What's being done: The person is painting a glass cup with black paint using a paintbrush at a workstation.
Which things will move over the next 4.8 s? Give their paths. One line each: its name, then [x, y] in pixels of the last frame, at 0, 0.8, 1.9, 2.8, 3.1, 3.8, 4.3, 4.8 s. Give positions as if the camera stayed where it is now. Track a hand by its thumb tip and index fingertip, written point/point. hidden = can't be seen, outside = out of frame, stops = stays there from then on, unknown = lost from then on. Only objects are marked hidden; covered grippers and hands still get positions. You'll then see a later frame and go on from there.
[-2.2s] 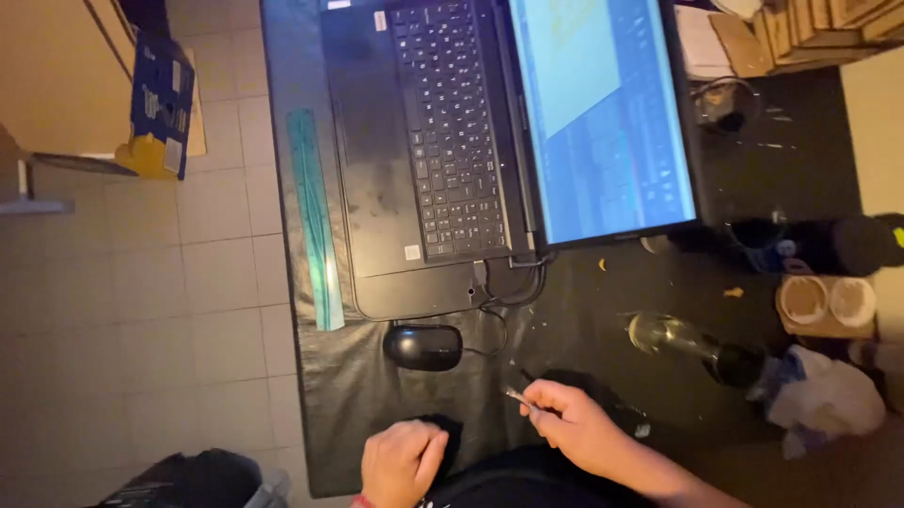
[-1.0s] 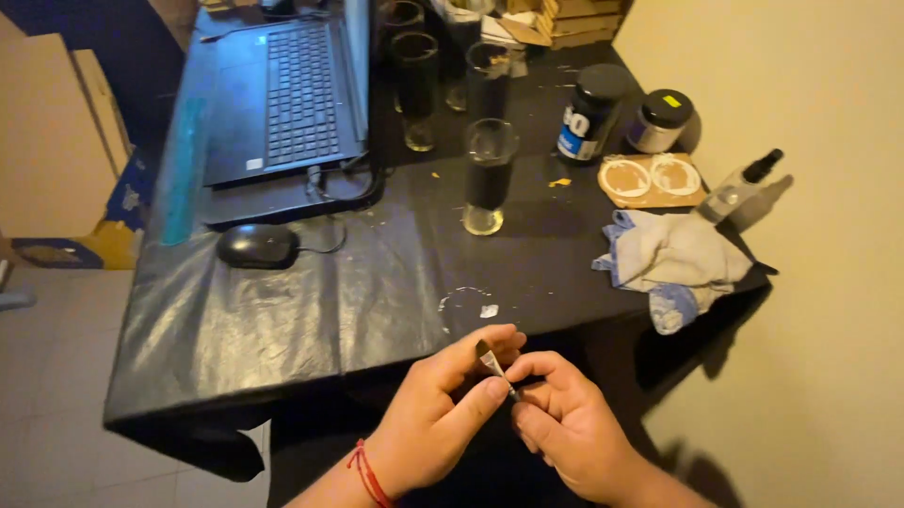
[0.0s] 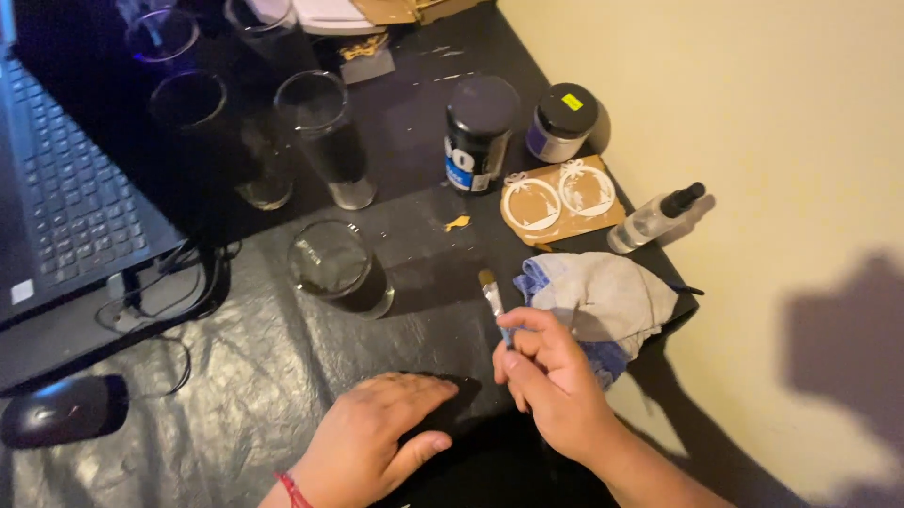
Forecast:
paintbrush with black handle: [508, 343] [670, 300] [519, 375] hidden hidden hidden hidden hidden
black paint jar with blue label: [476, 143] [476, 143] [478, 371] outside outside outside outside [415, 492]
round black jar lid: [483, 104] [483, 104] [488, 371] outside hidden hidden hidden outside
left hand: [449, 438]/[455, 391] [367, 427]/[381, 412] outside/[298, 500] outside outside outside [449, 490]/[456, 450] outside
right hand: [509, 355]/[499, 326] [631, 298]/[629, 283] [444, 452]/[499, 306] outside outside outside outside outside/[363, 483]

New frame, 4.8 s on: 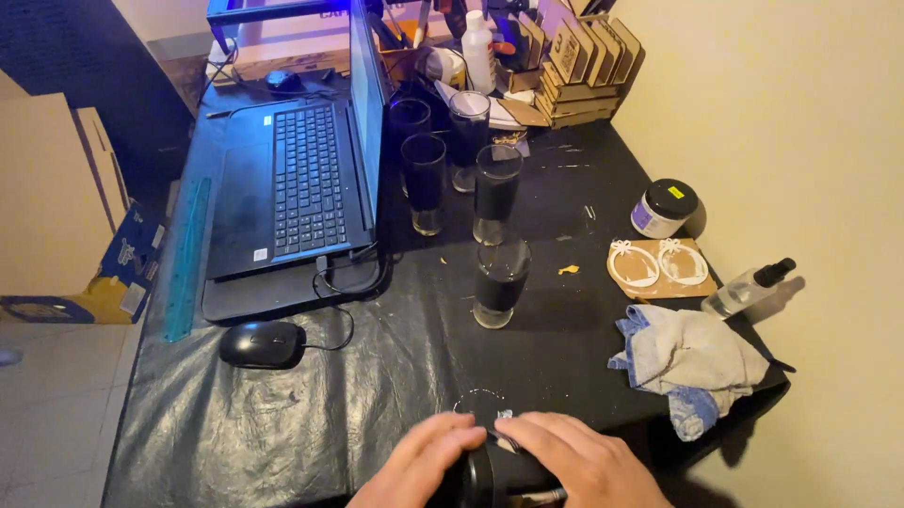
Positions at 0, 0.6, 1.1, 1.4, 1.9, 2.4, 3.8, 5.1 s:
paintbrush with black handle: hidden hidden hidden hidden [526, 401] [519, 356] [453, 400] [712, 363]
black paint jar with blue label: [511, 477] [526, 445] [587, 456] [533, 434] [454, 416] [404, 361] [415, 362] [403, 317]
round black jar lid: [475, 477] [402, 359] [432, 276] stops
left hand: [466, 497]/[484, 436] [419, 380]/[412, 346] [443, 301]/[410, 251] [507, 463]/[497, 374] [483, 450]/[443, 359] [425, 386]/[390, 325] [426, 381]/[402, 327] [462, 425]/[438, 374]
right hand: [512, 497]/[501, 423] [519, 488]/[532, 396] [592, 473]/[576, 410] [528, 485]/[541, 389] [515, 392]/[490, 347] [515, 381]/[518, 340] [434, 392]/[423, 374] [770, 379]/[745, 367]

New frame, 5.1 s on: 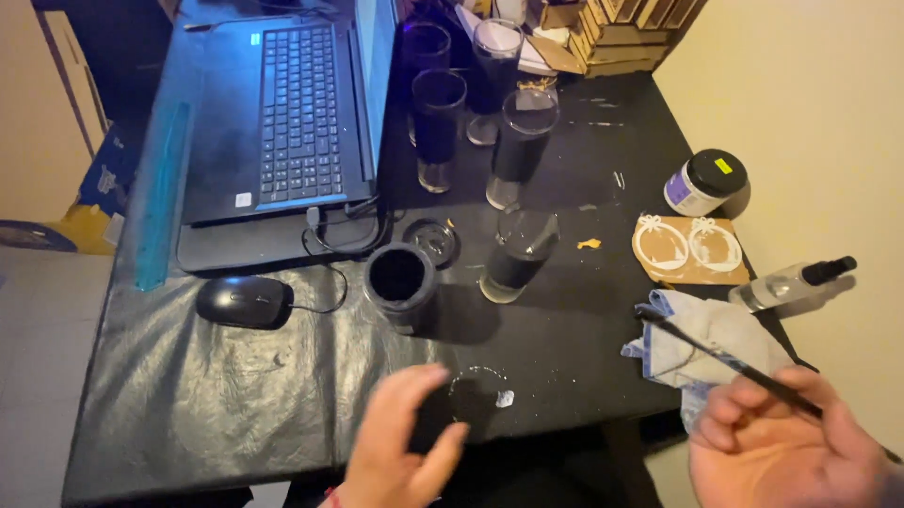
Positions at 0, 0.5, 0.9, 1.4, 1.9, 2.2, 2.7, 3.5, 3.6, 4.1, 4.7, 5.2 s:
paintbrush with black handle: [749, 371] [708, 406] [665, 443] [591, 507] outside outside outside outside [660, 475] outside [675, 477] outside
tall glass cup with black paint patch: [518, 254] [533, 286] [469, 454] [440, 462] [438, 454] [434, 453] [431, 448] [449, 455] [458, 452] [443, 473] [453, 464] [439, 467]
left hand: [459, 415]/[435, 358] [553, 344]/[532, 286] outside/[518, 494] outside outside/[468, 504] outside/[466, 473] outside/[453, 472] outside/[462, 489] outside/[471, 490] outside outside/[468, 501] outside/[464, 486]

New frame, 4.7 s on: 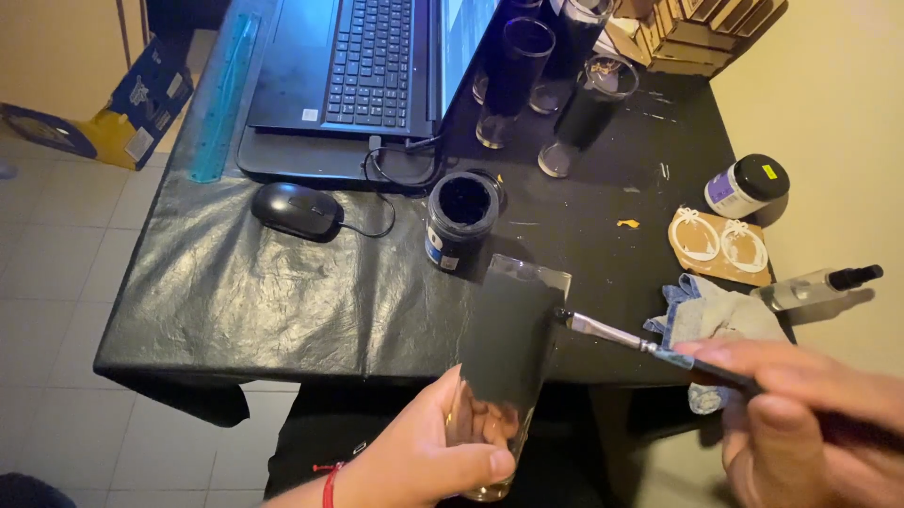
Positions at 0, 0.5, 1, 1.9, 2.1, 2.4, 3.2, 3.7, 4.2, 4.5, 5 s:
paintbrush with black handle: [742, 382] [638, 458] [697, 472] [676, 486] [691, 429] [736, 439] [761, 456] [660, 461] [747, 447] [653, 496] [677, 456]
tall glass cup with black paint patch: [507, 371] [498, 368] [497, 378] [499, 375] [512, 384] [511, 379] [509, 387] [506, 388] stops
left hand: [509, 458]/[514, 407] [500, 447]/[514, 393] [476, 452]/[512, 405] [471, 450]/[496, 451] [502, 469]/[523, 407] [516, 473]/[520, 404] [520, 495]/[530, 404] [519, 498]/[527, 368] [526, 492]/[526, 392] [508, 479]/[528, 397] [495, 486]/[528, 410]
right hand: [781, 397]/[769, 376] outside/[650, 462] [740, 507]/[727, 468] outside/[706, 483] [741, 481]/[693, 422] [753, 461]/[697, 418] outside/[771, 473] outside/[688, 462] outside/[767, 455] outside/[677, 466] outside/[693, 470]

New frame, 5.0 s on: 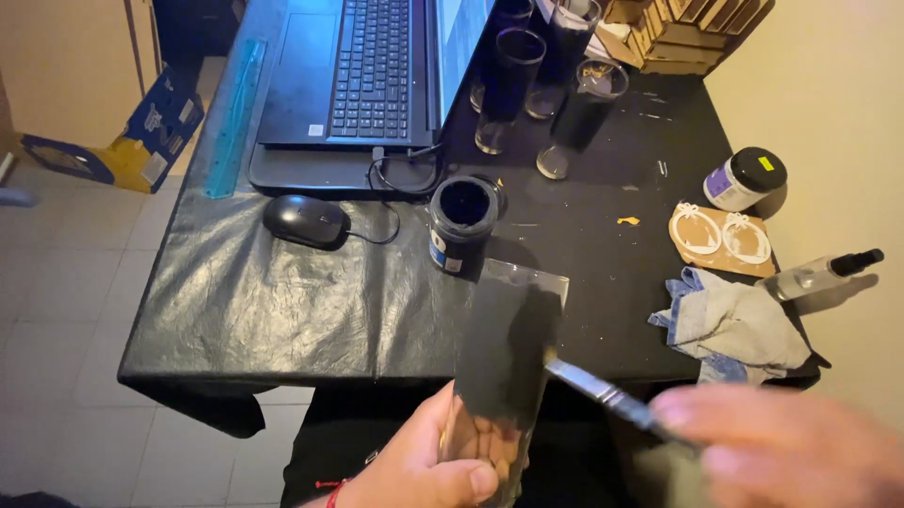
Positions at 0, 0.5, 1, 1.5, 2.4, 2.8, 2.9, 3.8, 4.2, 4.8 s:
paintbrush with black handle: [678, 437] [707, 402] [494, 161] [475, 168] [589, 139] [553, 201] [514, 227] [474, 286] [457, 247] [458, 227]
tall glass cup with black paint patch: [504, 377] [452, 358] [352, 276] [360, 284] [368, 278] [376, 270] [376, 272] [336, 268] stops
left hand: [499, 466]/[531, 397] [463, 443]/[468, 363] [390, 333]/[368, 276] [391, 337]/[377, 284] [392, 330]/[385, 269] [373, 331]/[397, 272] [370, 332]/[397, 274] [323, 319]/[354, 336] [321, 317]/[371, 316] [327, 315]/[341, 345]
right hand: outside/[693, 450] [765, 391]/[687, 366] [472, 181]/[468, 179] [449, 185]/[453, 191] [587, 120]/[581, 138] [580, 189]/[589, 189] [534, 233]/[544, 215] [460, 283]/[461, 274] [427, 246]/[426, 236] [430, 225]/[430, 219]

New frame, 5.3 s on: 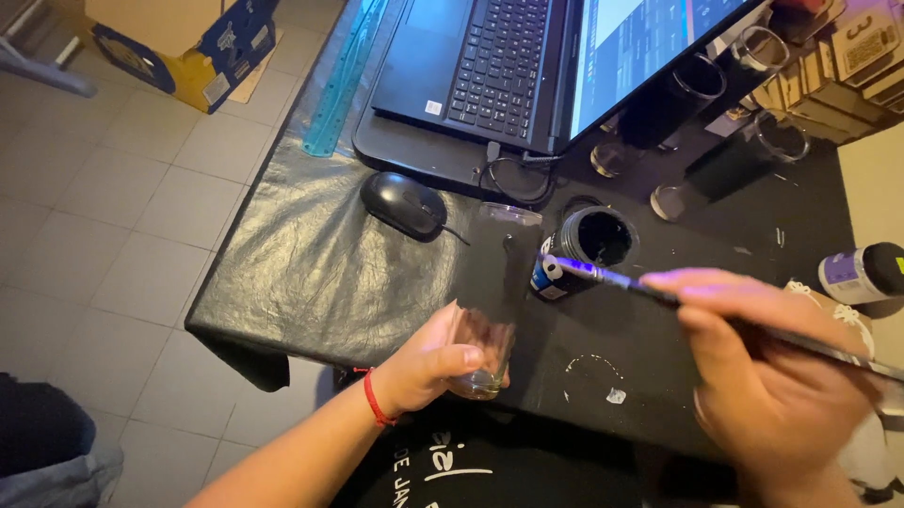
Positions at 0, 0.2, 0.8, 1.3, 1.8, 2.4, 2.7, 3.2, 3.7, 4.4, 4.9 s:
paintbrush with black handle: [713, 313] [690, 325] [661, 392] [673, 399] [706, 360] [698, 364] [713, 339] [623, 368] [655, 384] [593, 377] [601, 382]
tall glass cup with black paint patch: [494, 298] [489, 298] [485, 295] [493, 300] [502, 301] [504, 303] [517, 305] [494, 301] [498, 297] [506, 294] [513, 299]
left hand: [484, 359]/[507, 355] [478, 358]/[496, 376] [477, 355]/[496, 371] [485, 360]/[512, 323] [494, 363]/[515, 313] [500, 368]/[517, 317] [502, 371]/[526, 311] [503, 372]/[505, 318] [510, 377]/[505, 315] [514, 372]/[498, 326] [520, 377]/[503, 326]
right hand: [685, 298]/[670, 295] [642, 306]/[640, 302] [615, 369]/[609, 362] [642, 383]/[629, 376] [694, 357]/[681, 349] [672, 354]/[668, 344] [717, 342]/[709, 327] [609, 390]/[586, 345] [684, 449]/[648, 391] [630, 451]/[593, 380] [632, 410]/[604, 369]

